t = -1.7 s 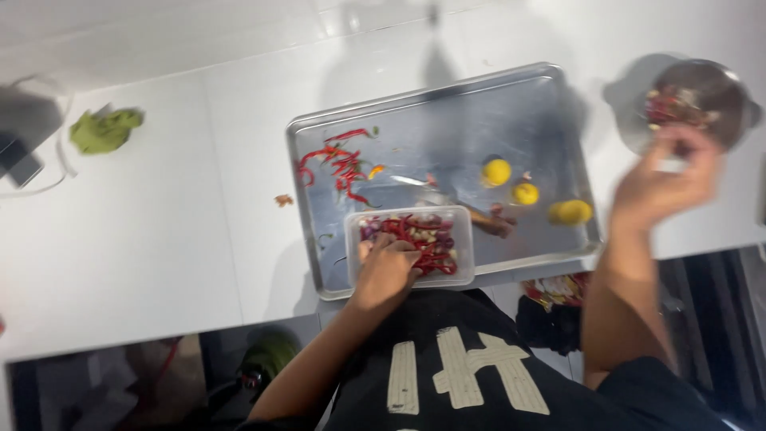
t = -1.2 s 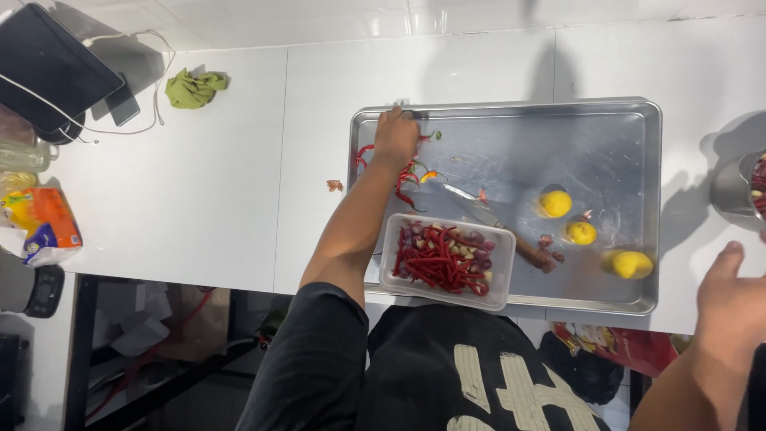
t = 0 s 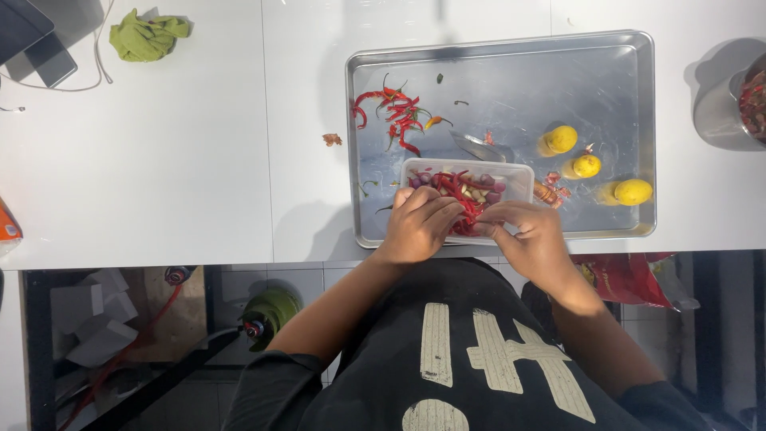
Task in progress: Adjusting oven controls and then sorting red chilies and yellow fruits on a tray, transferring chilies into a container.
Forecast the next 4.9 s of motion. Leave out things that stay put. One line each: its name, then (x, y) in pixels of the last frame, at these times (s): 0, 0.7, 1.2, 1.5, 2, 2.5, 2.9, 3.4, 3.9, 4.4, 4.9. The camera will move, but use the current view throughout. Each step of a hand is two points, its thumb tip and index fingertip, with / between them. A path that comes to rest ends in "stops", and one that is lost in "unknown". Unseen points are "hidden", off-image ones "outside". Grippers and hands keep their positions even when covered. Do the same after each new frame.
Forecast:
red chili pepper: hidden hidden (418, 91) (422, 89) (439, 176) hidden hidden hidden hidden hidden hidden
red chili pepper: hidden hidden hidden hidden hidden hidden (387, 96) (435, 146) (457, 180) hidden hidden
left hand: (463, 209)/(462, 209) (408, 109)/(420, 104) (418, 99)/(420, 99) (420, 92)/(416, 95) (440, 177)/(437, 184) (378, 186)/(382, 183) (364, 178)/(363, 161) (427, 149)/(429, 145) (456, 187)/(461, 187) (427, 169)/(448, 151) (385, 112)/(398, 114)

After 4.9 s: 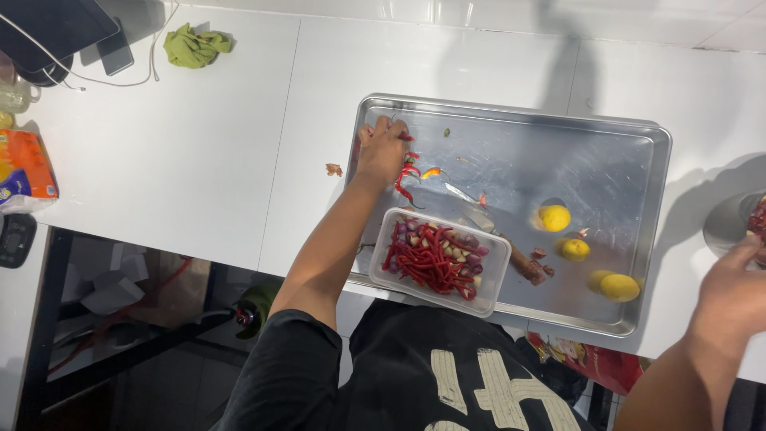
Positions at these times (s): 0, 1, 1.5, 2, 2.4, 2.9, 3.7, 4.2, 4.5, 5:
short red chili pepper: (406, 138) (300, 217) (298, 217) (413, 252) hidden hidden hidden hidden hidden hidden
left hand: (387, 161)/(399, 165) (303, 228)/(300, 221) (304, 227)/(300, 221) (411, 252)/(412, 244) (365, 167)/(369, 173) (368, 167)/(374, 170) (382, 157)/(385, 156) (391, 223)/(389, 225) (398, 251)/(396, 257) (409, 257)/(404, 261)

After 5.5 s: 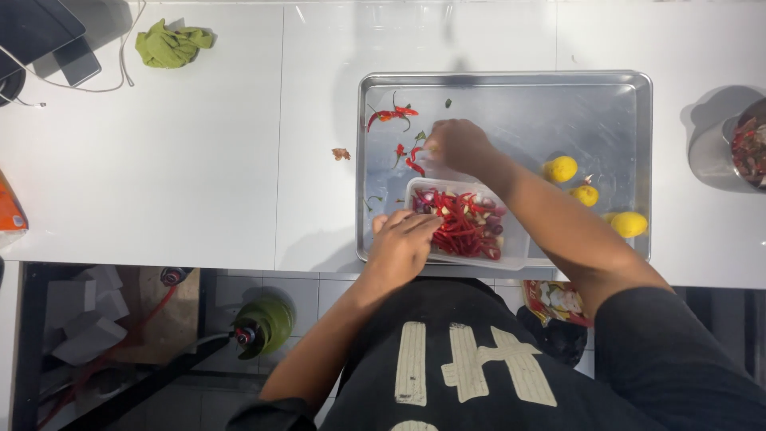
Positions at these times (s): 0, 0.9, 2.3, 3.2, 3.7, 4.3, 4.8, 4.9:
clear plastic container of chilies and shallots: (467, 221) (467, 221) (541, 116) (573, 24) stops
knife with wooden handle: (507, 190) (507, 190) (507, 190) (505, 186) (603, 135) (593, 145) stops
left hand: (428, 235)/(440, 225) (464, 206)/(469, 209) (455, 130)/(441, 151) (470, 53)/(470, 31) (385, 187)/(381, 174) (331, 238)/(324, 227) (305, 276)/(299, 266) (331, 258)/(327, 250)
right hand: (435, 152)/(432, 150) (476, 211)/(485, 217) (692, 165)/(685, 156) (529, 199)/(536, 185) (619, 163)/(626, 148) (496, 210)/(496, 187) (438, 150)/(443, 141) (442, 150)/(446, 144)

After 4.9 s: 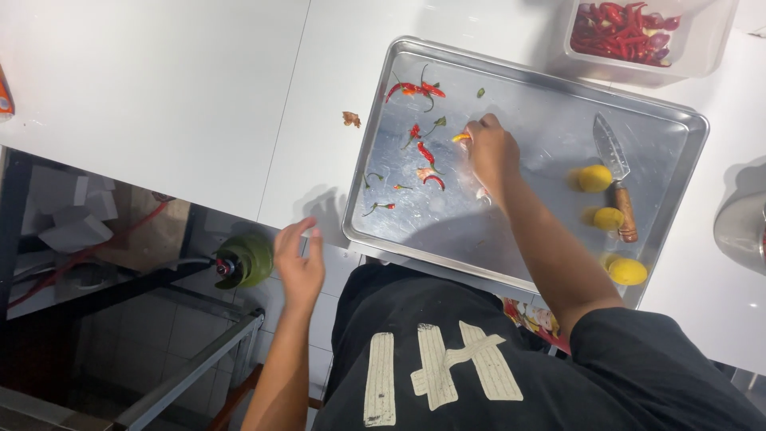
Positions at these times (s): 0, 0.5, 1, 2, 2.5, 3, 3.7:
small orange-yellow chili: (461, 138) (490, 169) (462, 101) (515, 67) (611, 49) hidden hidden
left hand: (318, 231)/(317, 221) (485, 167)/(490, 163) (459, 98)/(463, 97) (518, 58)/(514, 58) (616, 35)/(615, 35) (655, 19)/(656, 21) (403, 222)/(406, 210)
right hand: (464, 143)/(469, 137) (494, 175)/(496, 166) (525, 148)/(526, 152) (510, 74)/(512, 66) (634, 53)/(640, 46) (720, 70)/(744, 46) (462, 98)/(460, 99)

